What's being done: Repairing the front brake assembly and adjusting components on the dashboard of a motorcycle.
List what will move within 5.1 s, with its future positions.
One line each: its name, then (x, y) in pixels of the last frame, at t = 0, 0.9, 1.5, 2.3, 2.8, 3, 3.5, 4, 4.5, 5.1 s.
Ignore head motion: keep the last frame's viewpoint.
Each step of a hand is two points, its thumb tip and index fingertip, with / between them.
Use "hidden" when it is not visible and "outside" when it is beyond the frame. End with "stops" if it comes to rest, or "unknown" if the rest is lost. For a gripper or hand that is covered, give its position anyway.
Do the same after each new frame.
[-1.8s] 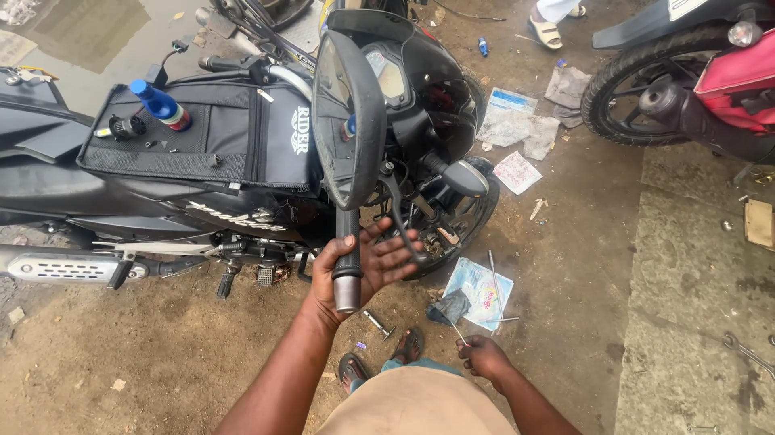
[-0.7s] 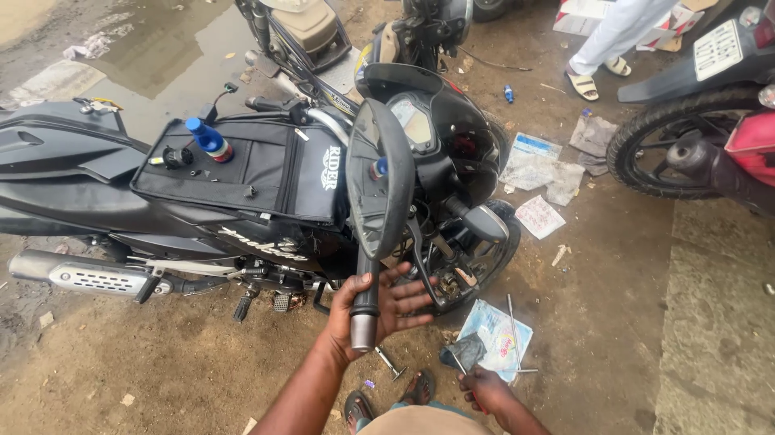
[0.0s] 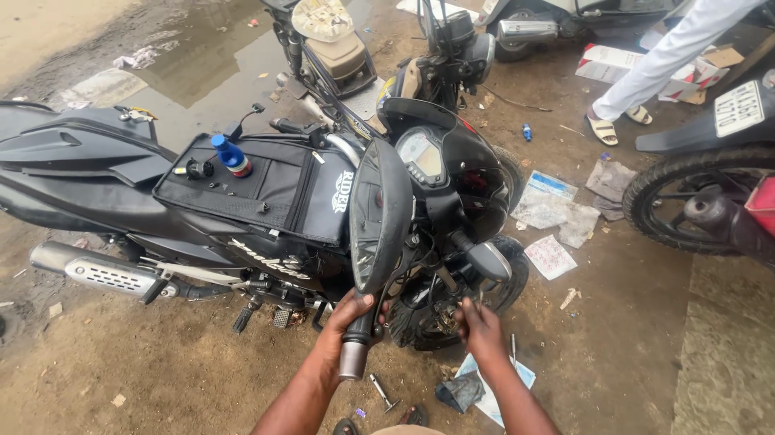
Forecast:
red-handled screwdriver: (467, 319) (425, 241) (425, 241) (422, 239) (421, 244) (420, 246) (415, 242) (411, 238) hidden hidden
black brake lever: (390, 294) (415, 296) (421, 302) stops
left hand: (369, 299)/(382, 290) (385, 307)/(414, 311) (406, 261)/(421, 289) (408, 261)/(422, 280) (405, 259)/(425, 278) (405, 256)/(425, 276) (407, 257)/(424, 276) (404, 257)/(416, 285) stops
right hand: (467, 301)/(458, 319) (405, 241)/(420, 240) (413, 239)/(418, 234) (422, 241)/(425, 236) (425, 262)/(424, 239) (426, 246)/(424, 233) (426, 248)/(423, 233) (420, 246)/(421, 240) (413, 242)/(422, 238) (409, 238)/(427, 241)

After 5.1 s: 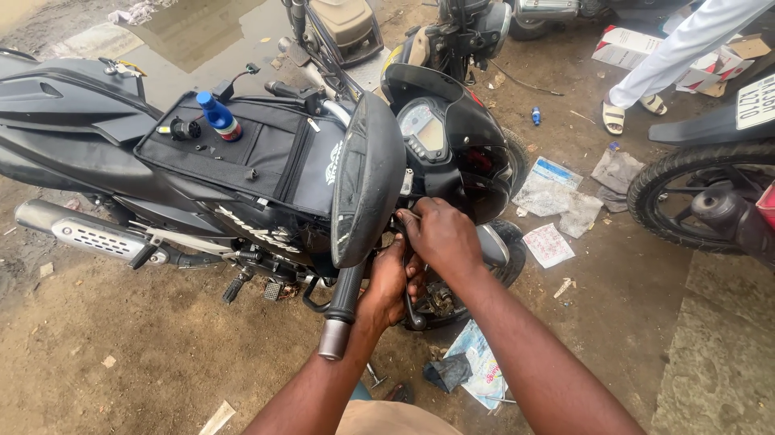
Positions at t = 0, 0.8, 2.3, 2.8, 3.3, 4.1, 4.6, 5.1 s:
black brake lever: (407, 284) (406, 284) (405, 283) (406, 281) (407, 268) (411, 265) (413, 245) (422, 247)
left hand: (397, 234)/(408, 266) (398, 234)/(411, 259) (395, 234)/(409, 263) (396, 233)/(409, 261) (396, 236)/(418, 253) (401, 243)/(409, 248) (390, 239)/(397, 228) (396, 234)/(399, 232)
right hand: (402, 215)/(421, 219) (404, 216)/(419, 217) (415, 220)/(406, 210) (402, 213)/(419, 215) (445, 211)/(438, 210) (404, 255)/(411, 237) (410, 260)/(415, 231) (421, 264)/(420, 232)

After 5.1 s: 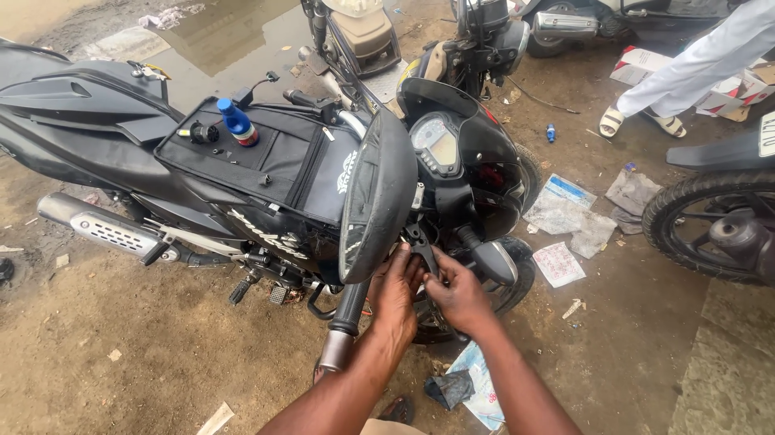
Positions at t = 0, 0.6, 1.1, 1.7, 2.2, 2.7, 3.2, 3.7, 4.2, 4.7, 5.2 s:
red-handled screwdriver: hidden hidden hidden hidden hidden (276, 179) (308, 208) (315, 174) (326, 188) (364, 349) hidden
black brake lever: (430, 263) (423, 309) (342, 295) (270, 202) (260, 154) (280, 157) stops
silver pivot bolt: (403, 243) (401, 292) (318, 281) (242, 156) (235, 157) (240, 159) stops
left hand: (404, 249)/(408, 246) (400, 299)/(403, 299) (310, 282)/(318, 287) (238, 158)/(242, 160) (226, 163)/(230, 158) (241, 157)/(243, 150) (270, 177)/(278, 166) (270, 177)/(274, 174) (260, 187)/(271, 168) (358, 161)/(366, 158) (434, 185)/(445, 181)
right hand: (427, 280)/(428, 248) (429, 331)/(427, 298) (348, 317)/(339, 292) (264, 192)/(285, 180) (266, 154)/(282, 148) (273, 156)/(279, 140) (312, 164)/(313, 165) (303, 190)/(315, 175) (316, 195)/(325, 174) (355, 350)/(363, 344) (417, 397)/(418, 391)

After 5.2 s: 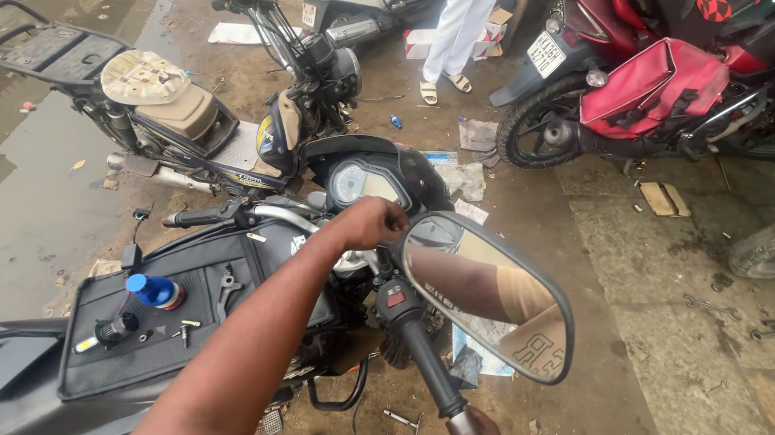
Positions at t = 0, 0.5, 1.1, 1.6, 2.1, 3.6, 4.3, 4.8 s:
red-handled screwdriver: hidden hidden (469, 207) (420, 265) (414, 264) (437, 264) (422, 241) (410, 228)
metal brake reservoir cover: (391, 259) (391, 259) (391, 259) (391, 259) (392, 258) (404, 239) (391, 215) (319, 228)
black rubber reservoir diaphragm: hidden hidden hidden hidden hidden (418, 255) (399, 229) (378, 223)
left hand: (400, 237)/(405, 228) (404, 243)/(400, 238) (395, 261)/(404, 257) (391, 237)/(393, 233) (395, 269)/(407, 254) (401, 256)/(406, 247) (391, 241)/(398, 225) (344, 248)/(341, 225)
right hand: (461, 408)/(457, 402) (504, 313)/(504, 297) (456, 210)/(473, 190) (391, 284)/(415, 258) (398, 282)/(412, 261) (411, 263)/(423, 276) (391, 243)/(407, 218) (386, 235)/(388, 219)

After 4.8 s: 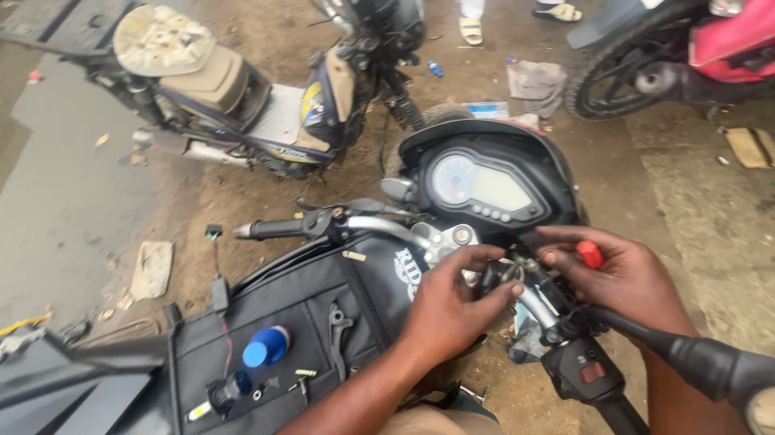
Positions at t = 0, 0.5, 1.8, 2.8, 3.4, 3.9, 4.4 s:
red-handled screwdriver: (589, 254) (587, 251) (681, 292) (685, 312) (676, 313) (673, 307) (665, 304)
blue brake fluid bottle: (268, 346) (268, 346) (640, 268) (649, 293) (635, 302) (634, 299) (630, 296)
small blue bottle cap: (254, 355) (254, 355) (639, 230) (629, 274) (588, 257) (560, 249) (566, 255)
left hand: (512, 291)/(496, 253) (346, 360)/(334, 319) (662, 259)/(616, 225) (613, 290)/(648, 261) (601, 267)/(574, 256) (567, 261)/(554, 241) (569, 271)/(566, 245)
right hand: (552, 262)/(544, 235) (549, 256)/(545, 236) (621, 304)/(638, 245) (628, 324)/(646, 262) (644, 334)/(639, 271) (642, 336)/(637, 271) (638, 340)/(633, 269)

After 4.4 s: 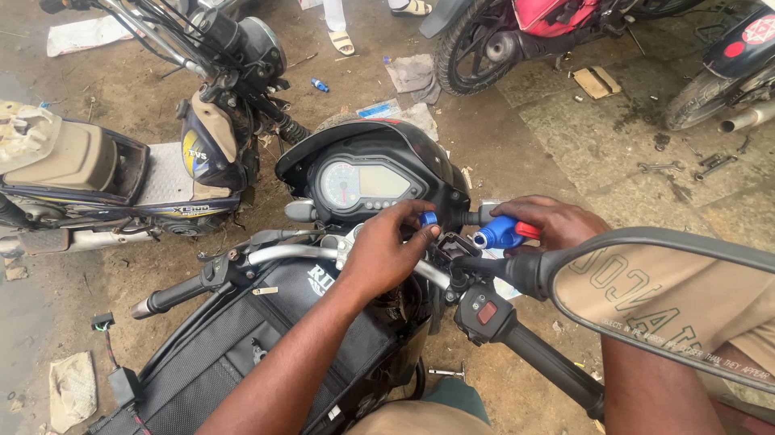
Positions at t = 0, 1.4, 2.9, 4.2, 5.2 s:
red-handled screwdriver: (526, 230) (525, 232) (525, 232) (531, 217) (503, 216)
blue brake fluid bottle: (500, 233) (498, 235) (496, 234) (497, 205) (482, 199)
small blue bottle cap: (429, 219) (432, 222) (427, 205) (476, 184) hidden
left hand: (436, 231)/(430, 210) (440, 237)/(433, 210) (434, 220)/(431, 191) (480, 194)/(480, 174) (474, 180)/(454, 180)
right hand: (518, 267)/(495, 211) (512, 266)/(494, 210) (519, 261)/(493, 208) (487, 231)/(493, 176) (482, 224)/(488, 171)

